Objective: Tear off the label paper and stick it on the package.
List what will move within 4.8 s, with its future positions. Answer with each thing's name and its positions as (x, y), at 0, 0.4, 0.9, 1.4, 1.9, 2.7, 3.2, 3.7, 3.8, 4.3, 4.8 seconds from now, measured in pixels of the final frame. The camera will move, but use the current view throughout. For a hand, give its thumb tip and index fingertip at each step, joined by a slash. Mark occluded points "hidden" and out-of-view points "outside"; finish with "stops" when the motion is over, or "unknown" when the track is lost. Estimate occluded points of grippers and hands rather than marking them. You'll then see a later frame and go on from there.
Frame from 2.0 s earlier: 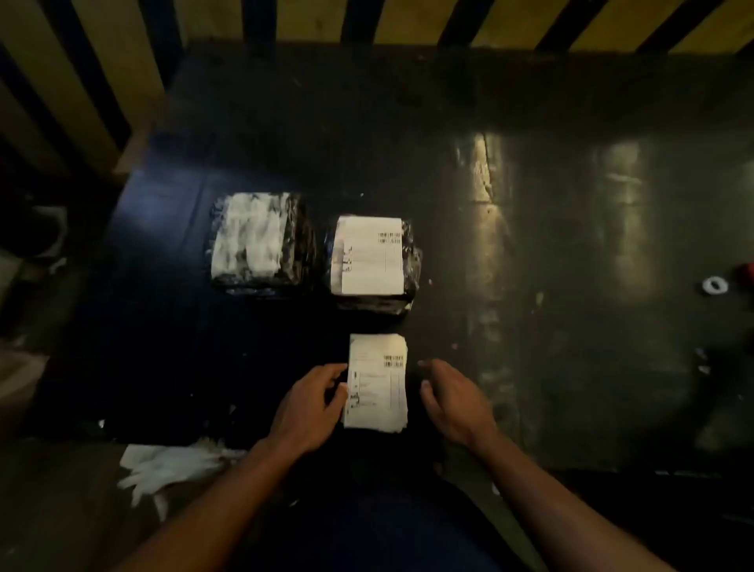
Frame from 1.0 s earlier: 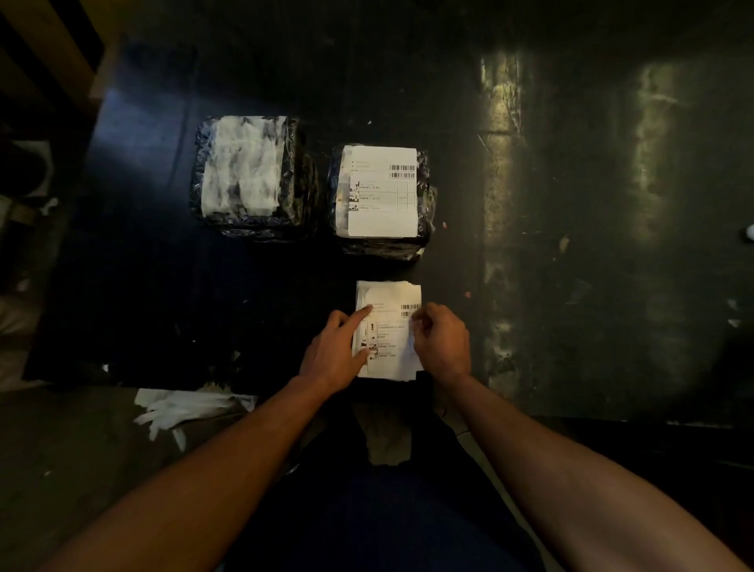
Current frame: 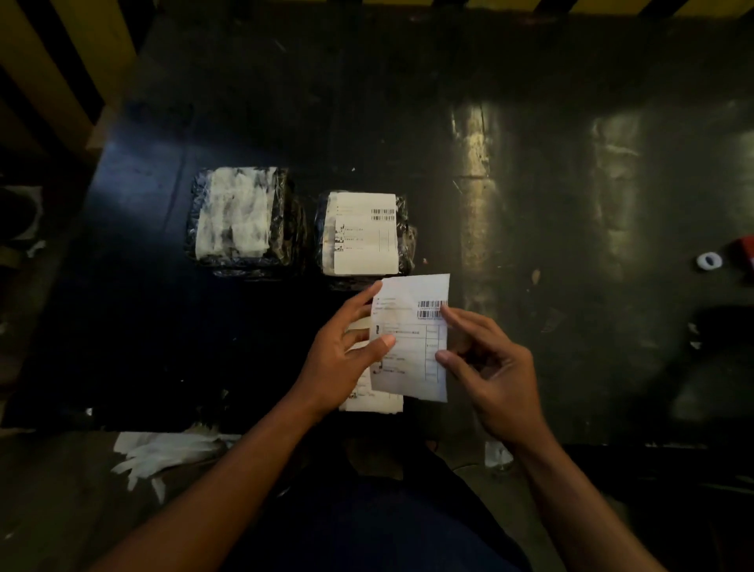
white printed shipping label: (410, 337) (417, 312) (397, 299) (398, 292) (430, 254) (426, 293) (398, 273) (378, 300) (370, 294) (365, 332) (364, 337)
white curling backing paper: hidden hidden hidden hidden hidden (431, 298) (422, 280) (440, 296) (451, 301) (461, 328) (432, 338)
left hand: (391, 335)/(378, 283) (390, 320)/(394, 280) (386, 287)/(393, 243) (389, 280)/(399, 237) (422, 269)/(411, 225) (398, 261)/(410, 235) (400, 278)/(383, 233) (347, 293)/(340, 258) (333, 292)/(323, 258) (334, 322)/(331, 288) (358, 332)/(355, 295)
right hand: (440, 356)/(446, 311) (464, 288)/(462, 260) (473, 242)/(472, 217) (468, 238)/(470, 216) (455, 244)/(464, 219) (446, 265)/(449, 252) (415, 275)/(428, 239) (467, 300)/(483, 268) (487, 304)/(501, 274) (466, 330)/(469, 305) (429, 348)/(428, 329)

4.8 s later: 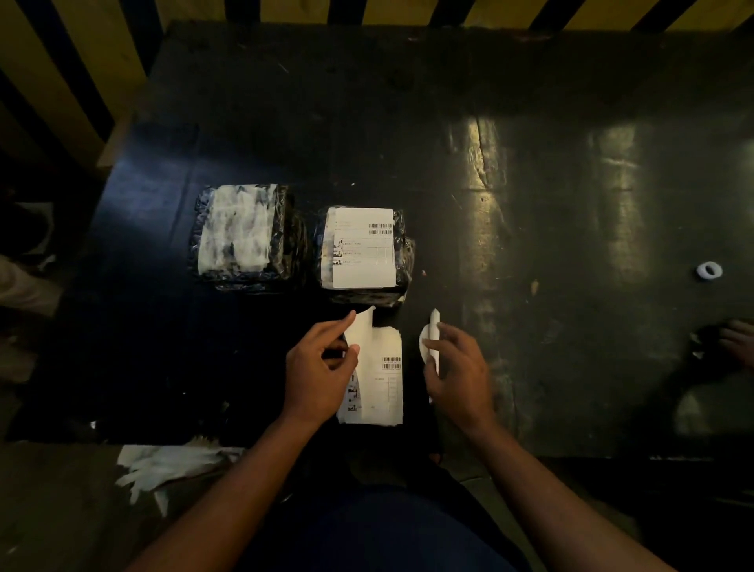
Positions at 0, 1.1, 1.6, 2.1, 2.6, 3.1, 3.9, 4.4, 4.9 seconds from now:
white printed shipping label: (360, 351) (388, 342) (383, 322) (367, 250) stops
white curling backing paper: (431, 351) (435, 368) stops
left hand: (355, 347)/(352, 310) (358, 349)/(348, 305) (358, 336)/(359, 292) (344, 266)/(346, 220) (341, 257)/(344, 214) (342, 262)/(340, 224) (340, 262)/(351, 237) (349, 268)/(347, 230) (347, 267)/(346, 229)
right hand: (427, 362)/(426, 343) (417, 339)/(414, 315) (407, 329)/(411, 297) (389, 255)/(393, 225) (384, 245)/(389, 220) (380, 255)/(385, 226) (382, 261)/(389, 226) (366, 255)/(364, 211) (374, 257)/(371, 213)

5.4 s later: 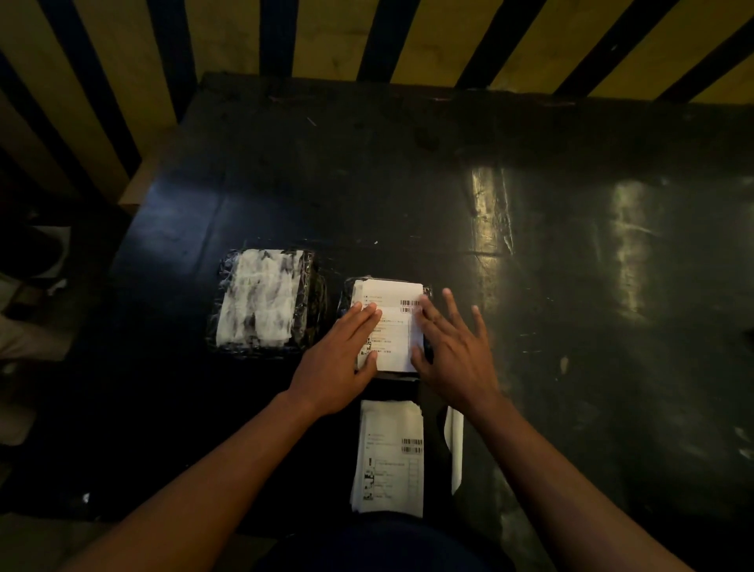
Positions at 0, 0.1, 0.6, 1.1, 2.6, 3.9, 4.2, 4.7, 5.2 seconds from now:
left hand: (375, 349)/(376, 306) (375, 349)/(376, 306) (375, 349)/(376, 307) (394, 382)/(391, 332) (379, 355)/(378, 306) (371, 278)/(367, 278) (362, 275)/(366, 265) (402, 327)/(378, 266) (367, 328)/(360, 278)
right hand: (413, 343)/(417, 303) (396, 356)/(393, 315) (392, 384)/(389, 337) (403, 404)/(411, 346) (401, 396)/(408, 340) (408, 385)/(407, 345) stops

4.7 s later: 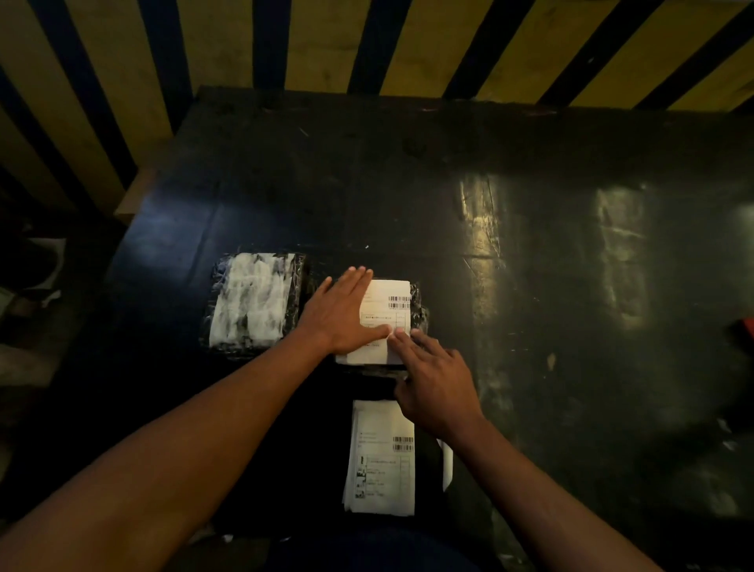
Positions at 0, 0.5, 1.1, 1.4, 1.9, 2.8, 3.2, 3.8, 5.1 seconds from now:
white printed shipping label: (381, 322) (381, 322) (381, 322) (381, 322) (386, 317) (411, 312) (446, 290) (588, 361) (611, 387)
black plastic-wrapped package: (377, 323) (377, 323) (377, 323) (377, 323) (382, 317) (402, 311) (435, 288) (575, 360) (600, 383)
left hand: (390, 325)/(368, 268) (357, 326)/(350, 278) (369, 347)/(365, 299) (366, 346)/(353, 304) (374, 337)/(353, 294) (404, 336)/(387, 286) (430, 318)/(417, 264) (560, 393)/(554, 344) (363, 472)/(363, 435)
right hand: (400, 382)/(396, 337) (398, 384)/(395, 341) (393, 323)/(398, 284) (405, 341)/(420, 303) (401, 344)/(415, 308) (420, 354)/(431, 315) (452, 331)/(465, 298) (584, 392)/(601, 364) (402, 460)/(405, 442)

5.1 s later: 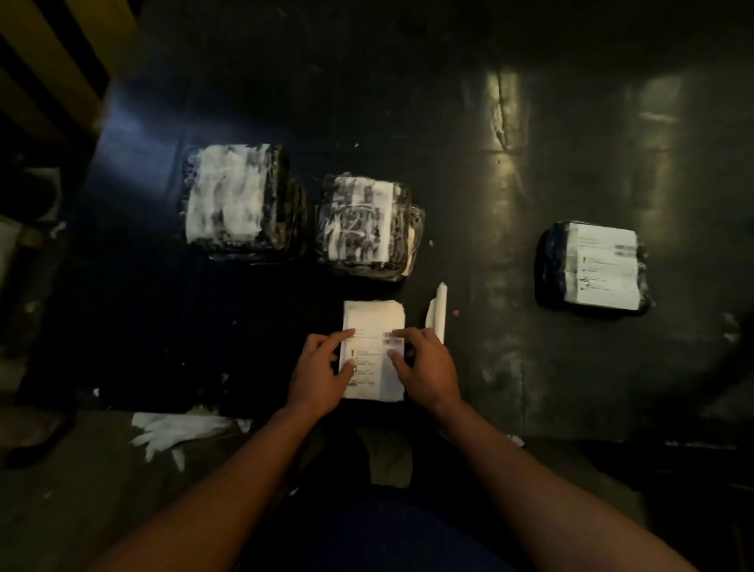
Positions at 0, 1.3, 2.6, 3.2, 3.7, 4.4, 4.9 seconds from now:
white printed shipping label: (373, 350) (410, 344) (356, 315) (357, 324) (381, 287) (426, 301) (401, 288)
left hand: (353, 363)/(352, 331) (356, 345)/(350, 307) (349, 288)/(354, 246) (352, 297)/(357, 255) (365, 285)/(356, 235) (401, 273)/(400, 237) (355, 252)/(370, 224)
right hand: (390, 352)/(394, 337) (431, 331)/(427, 313) (438, 254)/(436, 233) (439, 254)/(440, 231) (436, 250)/(439, 227) (414, 262)/(427, 234) (407, 262)/(403, 239)

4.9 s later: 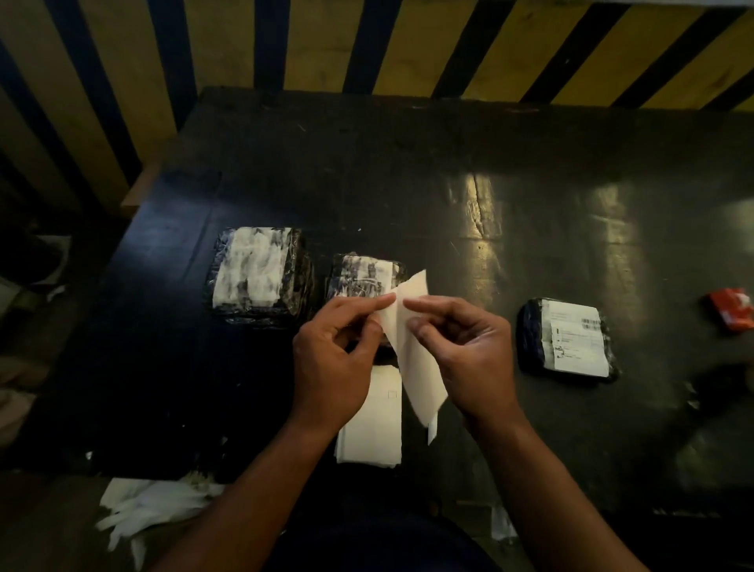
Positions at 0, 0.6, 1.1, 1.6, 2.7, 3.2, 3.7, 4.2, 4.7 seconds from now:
white printed shipping label: (410, 344) (380, 327) (365, 340) (329, 323) (394, 359) (393, 365) (394, 348) (399, 370) (394, 367)
white curling backing paper: (426, 351) (408, 331) (417, 341) (487, 351) (445, 397) stops
left hand: (374, 315)/(386, 294) (368, 326)/(363, 291) (341, 336)/(339, 306) (291, 321)/(284, 291) (359, 351)/(361, 318) (374, 365)/(372, 324) (392, 329)/(392, 298) stops
right hand: (414, 324)/(412, 305) (417, 325)/(426, 293) (444, 336)/(451, 308) (506, 344)/(511, 318) (439, 326)/(437, 311) (416, 314)/(418, 291) (406, 323)/(403, 296) (411, 320)/(415, 309) (406, 326)/(411, 322)

